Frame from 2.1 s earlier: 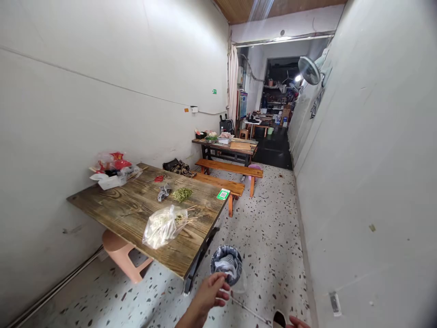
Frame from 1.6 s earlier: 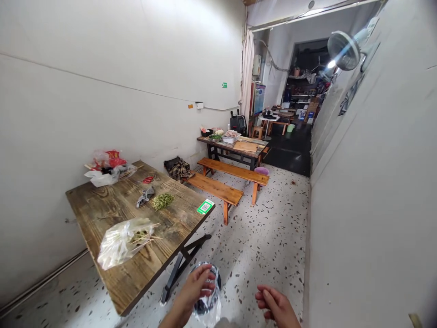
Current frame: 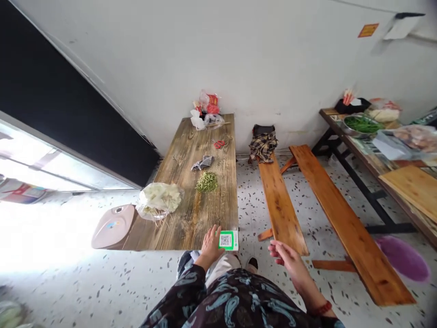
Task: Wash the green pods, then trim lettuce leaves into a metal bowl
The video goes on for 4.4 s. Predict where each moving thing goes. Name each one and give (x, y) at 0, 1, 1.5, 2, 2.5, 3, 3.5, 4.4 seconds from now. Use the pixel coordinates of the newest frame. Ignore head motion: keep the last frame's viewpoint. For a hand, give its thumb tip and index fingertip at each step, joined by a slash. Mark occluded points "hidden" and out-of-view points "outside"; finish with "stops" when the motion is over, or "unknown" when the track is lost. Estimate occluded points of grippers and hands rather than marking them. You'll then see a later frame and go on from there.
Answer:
gray cleaning cloth: (202, 163) (202, 163) (196, 167) (211, 151) (207, 175) (198, 170) (194, 136) (183, 181)
left hand: (221, 251)/(220, 227) (198, 200)/(192, 199) unknown
right hand: (277, 243)/(271, 243) (217, 164)/(212, 162) (201, 169)/(195, 165) (213, 149)/(207, 148) (209, 171)/(205, 171) (203, 167)/(196, 169) (194, 138)/(192, 136) (184, 183)/(177, 185)

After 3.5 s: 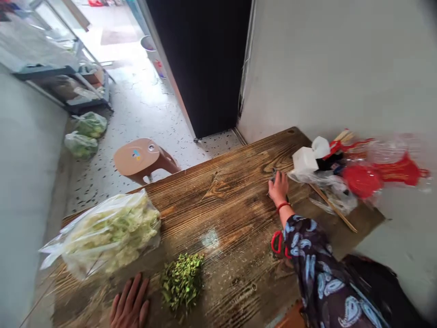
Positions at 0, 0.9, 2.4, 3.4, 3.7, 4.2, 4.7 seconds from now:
gray cleaning cloth: (274, 176) (173, 235) (175, 252) (164, 232) (148, 202) (83, 248) outside
clear bag of pale vegetables: (109, 235) (109, 235) hidden (268, 195) stops
left hand: (144, 304)/(147, 279) (133, 327)/(136, 298) outside/(126, 306) (132, 327)/(130, 301) outside/(131, 304) outside/(120, 319) outside/(121, 322)
right hand: (270, 181)/(272, 172) (171, 241)/(164, 230) unknown

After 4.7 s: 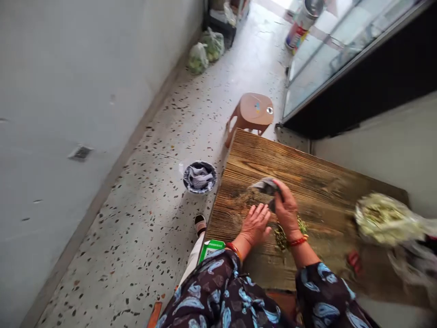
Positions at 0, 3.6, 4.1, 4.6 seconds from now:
gray cleaning cloth: (268, 188) (298, 199) (285, 181) (327, 250)
pile of green vegetable scraps: (281, 237) (281, 237) (261, 212) (271, 225)
right hand: (277, 195)/(273, 182) (304, 206)/(304, 195) (292, 191)/(291, 180) (328, 259)/(332, 245)

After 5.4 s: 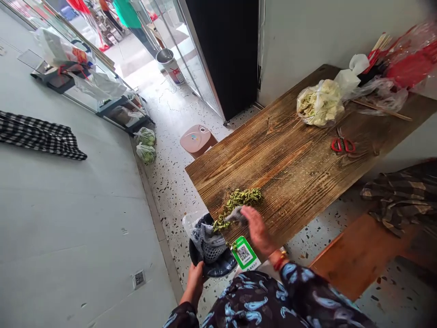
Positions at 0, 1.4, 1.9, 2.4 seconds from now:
gray cleaning cloth: (236, 215) (275, 178) (201, 242) (211, 223)
pile of green vegetable scraps: (237, 204) (238, 228) hidden hidden
small bin with plastic liner: (212, 246) (212, 246) (207, 255) (211, 254)
left hand: (205, 263)/(203, 258) (206, 263)/(203, 255) (204, 272)/(202, 262) (203, 269)/(202, 265)
right hand: (252, 223)/(242, 210) (281, 183)/(274, 175) (217, 253)/(204, 244) (223, 225)/(215, 226)

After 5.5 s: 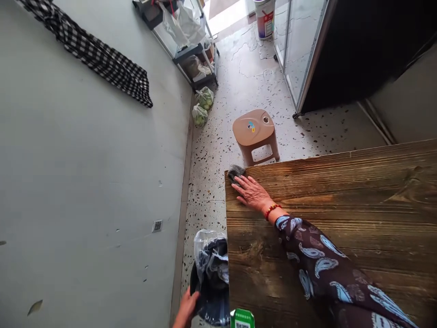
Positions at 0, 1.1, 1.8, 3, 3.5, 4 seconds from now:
gray cleaning cloth: (236, 173) (357, 264) (316, 276) (314, 265) outside hidden
small bin with plastic liner: (212, 279) (200, 307) (202, 277) (222, 256) hidden hidden
left hand: (206, 292)/(203, 286) (198, 290)/(198, 285) (206, 271)/(206, 266) unknown
right hand: (238, 197)/(233, 185) (366, 296)/(362, 270) (323, 310)/(320, 292) (329, 306)/(317, 281) unknown

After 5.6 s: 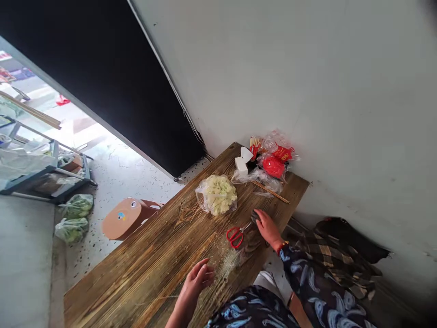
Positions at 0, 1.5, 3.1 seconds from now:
gray cleaning cloth: (255, 217) (240, 202) (216, 178)
left hand: (207, 262)/(210, 259) (206, 186)/(205, 196) unknown
right hand: (258, 221)/(253, 211) (245, 208)/(237, 201) (221, 178)/(215, 175)

